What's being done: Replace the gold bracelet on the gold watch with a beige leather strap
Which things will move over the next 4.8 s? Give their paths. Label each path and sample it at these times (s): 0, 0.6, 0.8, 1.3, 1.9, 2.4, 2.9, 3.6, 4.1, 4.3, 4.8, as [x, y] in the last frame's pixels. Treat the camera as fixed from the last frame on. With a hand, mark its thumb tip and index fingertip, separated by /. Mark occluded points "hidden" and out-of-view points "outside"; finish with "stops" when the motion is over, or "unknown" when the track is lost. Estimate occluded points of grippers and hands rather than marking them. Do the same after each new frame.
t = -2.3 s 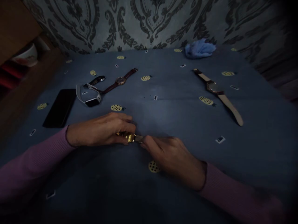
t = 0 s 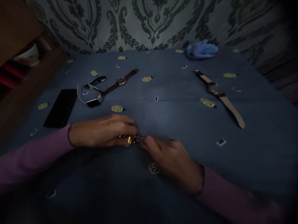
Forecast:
beige leather strap piece: [140, 139] [139, 140] [139, 140] [139, 141] [139, 141] [140, 142] [140, 142] [139, 142] [140, 146] stops
thin metal spring bar tool: hidden hidden hidden [141, 143] [140, 144] [140, 144] [141, 144] [140, 144] [144, 144] [150, 138] [150, 139]
left hand: [130, 144]/[133, 145] [129, 144]/[130, 145] [129, 144]/[131, 145] [130, 145]/[134, 145] [129, 145]/[131, 147] [129, 145]/[130, 146] [129, 144]/[130, 146] [129, 144]/[130, 146] [129, 145]/[127, 147] stops
right hand: [144, 141]/[148, 151] [143, 143]/[149, 151] [143, 143]/[149, 152] [142, 144]/[148, 151] [143, 144]/[150, 152] [143, 145]/[149, 152] [145, 144]/[149, 153] [144, 147]/[148, 154] [151, 143]/[154, 154] [157, 136]/[156, 148] [156, 137]/[154, 146]

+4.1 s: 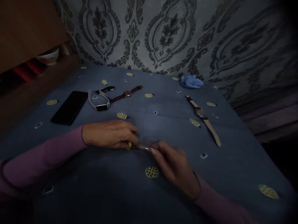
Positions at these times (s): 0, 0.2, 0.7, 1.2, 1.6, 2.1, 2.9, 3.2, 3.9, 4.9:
thin metal spring bar tool: [146, 149] [153, 143] [152, 144] [148, 149] [149, 144] [147, 146] [142, 150] stops
right hand: [152, 148]/[153, 157] [159, 141]/[156, 152] [159, 142]/[155, 151] [150, 147]/[151, 156] [152, 140]/[154, 151] [149, 143]/[152, 154] [144, 152]/[143, 156] stops

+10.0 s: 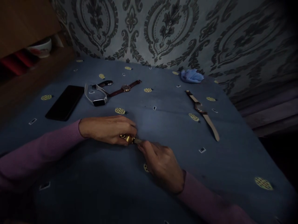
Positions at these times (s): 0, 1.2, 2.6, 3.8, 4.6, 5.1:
beige leather strap piece: [138, 142] [138, 141] [139, 141] [140, 142] [144, 146] [144, 146]
thin metal spring bar tool: [137, 144] [138, 144] [138, 144] [140, 146] [150, 134] [149, 135]
right hand: [140, 146]/[143, 154] [141, 145]/[143, 153] [141, 144]/[142, 152] [150, 150]/[140, 148] [147, 147]/[145, 144] [147, 146]/[147, 149]

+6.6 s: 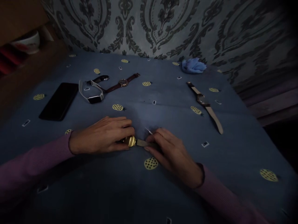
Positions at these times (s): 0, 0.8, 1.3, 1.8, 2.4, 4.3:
thin metal spring bar tool: [149, 131] [150, 132] [150, 131] [149, 132] [147, 133] [143, 143]
left hand: [131, 145]/[129, 141] [131, 145]/[130, 140] [132, 145]/[130, 141] [131, 145]/[130, 140] [131, 145]/[129, 140] [128, 145]/[134, 150]
right hand: [146, 144]/[148, 146] [146, 144]/[148, 146] [146, 144]/[148, 147] [146, 144]/[147, 147] [146, 144]/[146, 148] [148, 146]/[142, 151]

